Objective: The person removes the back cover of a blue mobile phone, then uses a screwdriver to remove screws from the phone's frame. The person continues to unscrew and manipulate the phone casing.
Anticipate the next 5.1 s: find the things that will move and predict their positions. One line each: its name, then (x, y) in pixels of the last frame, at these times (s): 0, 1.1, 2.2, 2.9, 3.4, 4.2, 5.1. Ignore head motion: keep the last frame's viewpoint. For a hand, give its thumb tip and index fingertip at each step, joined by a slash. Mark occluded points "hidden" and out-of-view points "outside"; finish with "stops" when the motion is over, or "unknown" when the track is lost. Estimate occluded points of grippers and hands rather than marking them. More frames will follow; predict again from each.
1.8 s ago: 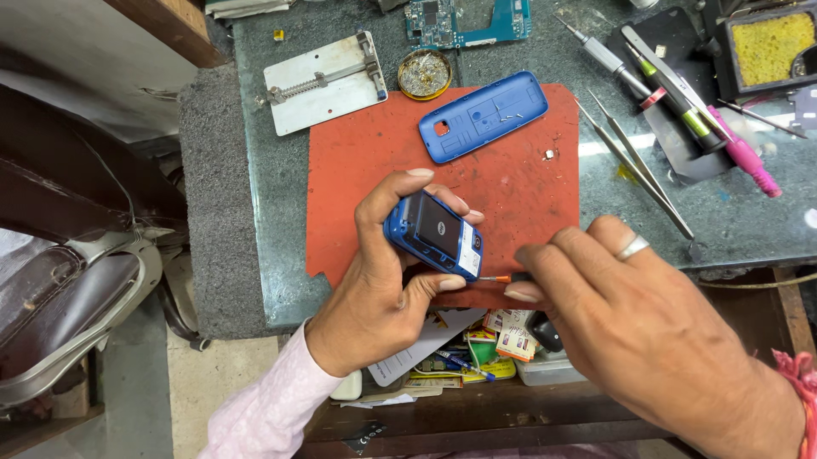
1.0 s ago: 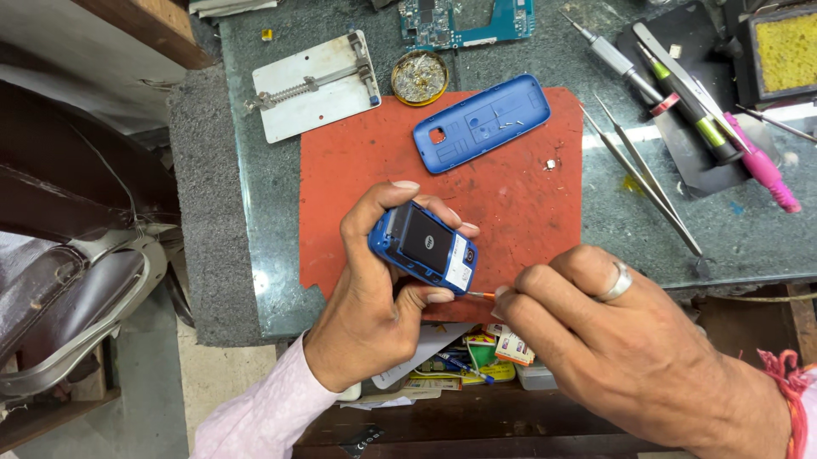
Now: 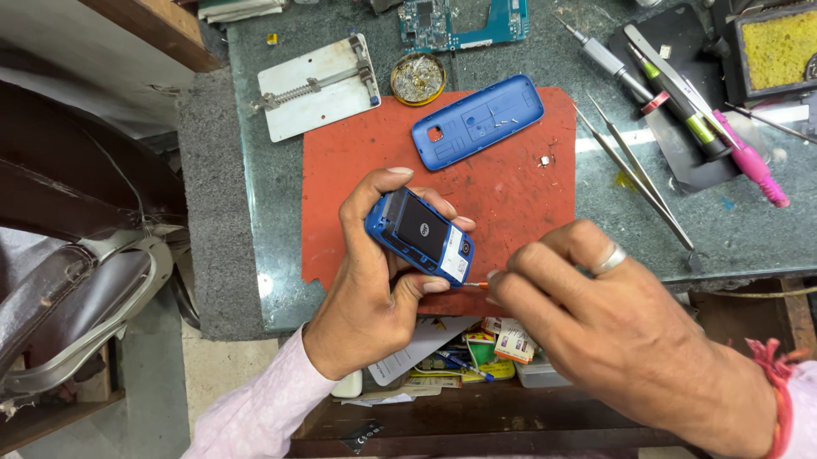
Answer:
blue keypad mobile phone: (420, 235) (419, 235) (510, 221) (509, 201) (539, 168) (483, 199) (434, 219)
orange and black screwdriver: (480, 283) (477, 286) hidden hidden (573, 343) stops
left hand: (437, 276)/(406, 176) (437, 277)/(403, 176) (492, 273)/(492, 187) (495, 257)/(486, 175) (490, 243)/(468, 164) (506, 247)/(471, 161) (467, 242)/(429, 175)
right hand: (536, 315)/(512, 284) (537, 324)/(510, 295) (510, 264)/(496, 174) (510, 236)/(503, 157) (580, 185)/(590, 105) (527, 228)/(516, 148) (586, 224)/(592, 163)

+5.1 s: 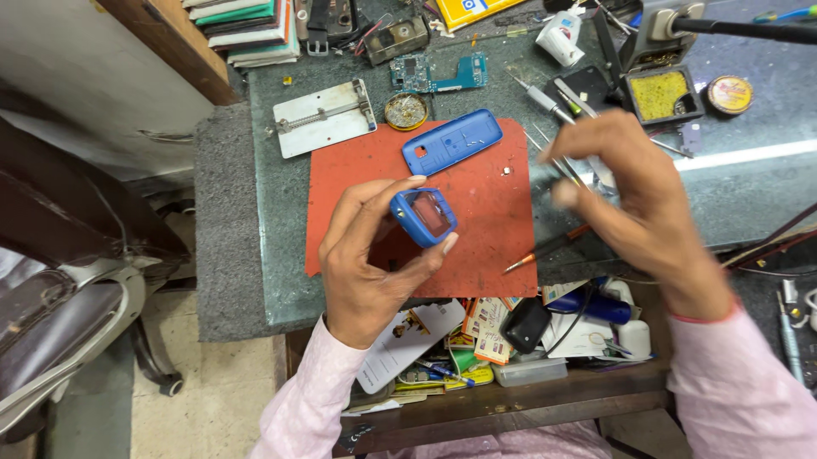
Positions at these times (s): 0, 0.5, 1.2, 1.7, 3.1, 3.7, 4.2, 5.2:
blue keypad mobile phone: (424, 217) (455, 231) (483, 282) (479, 278) (461, 238) (464, 239) (459, 241) (456, 246)
orange and black screwdriver: (549, 247) (578, 155) stops
left hand: (451, 238)/(420, 179) (453, 249)/(440, 183) (476, 304)/(480, 236) (478, 303)/(480, 234) (477, 285)/(463, 206) (481, 292)/(444, 167) (475, 291)/(434, 160) (458, 279)/(434, 163)
right hand: (544, 216)/(544, 171) (587, 175)/(605, 149) (492, 328)/(493, 248) (492, 324)/(484, 248) (471, 287)/(454, 187) (490, 282)/(458, 197) (484, 295)/(446, 188) (493, 295)/(444, 177)

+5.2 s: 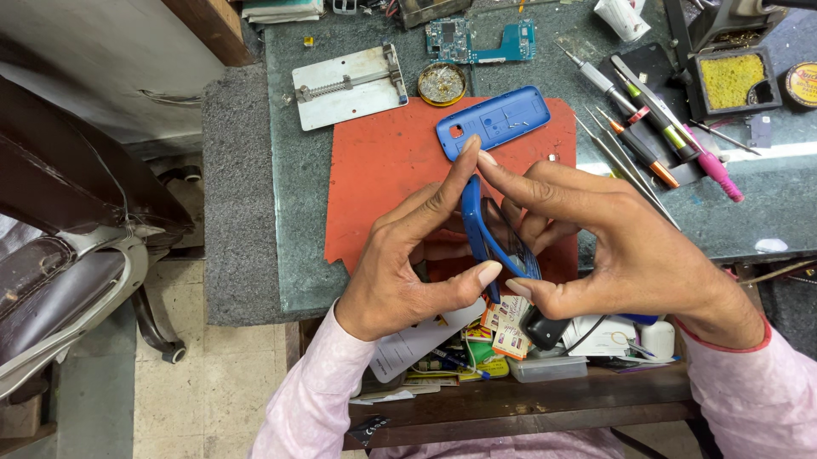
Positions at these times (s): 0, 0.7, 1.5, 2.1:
left hand: (488, 274)/(472, 146) (497, 294)/(489, 170) (499, 293)/(508, 187) (502, 289)/(485, 203)
right hand: (523, 293)/(482, 162) (502, 285)/(491, 196) (504, 289)/(513, 214) (510, 288)/(510, 210)

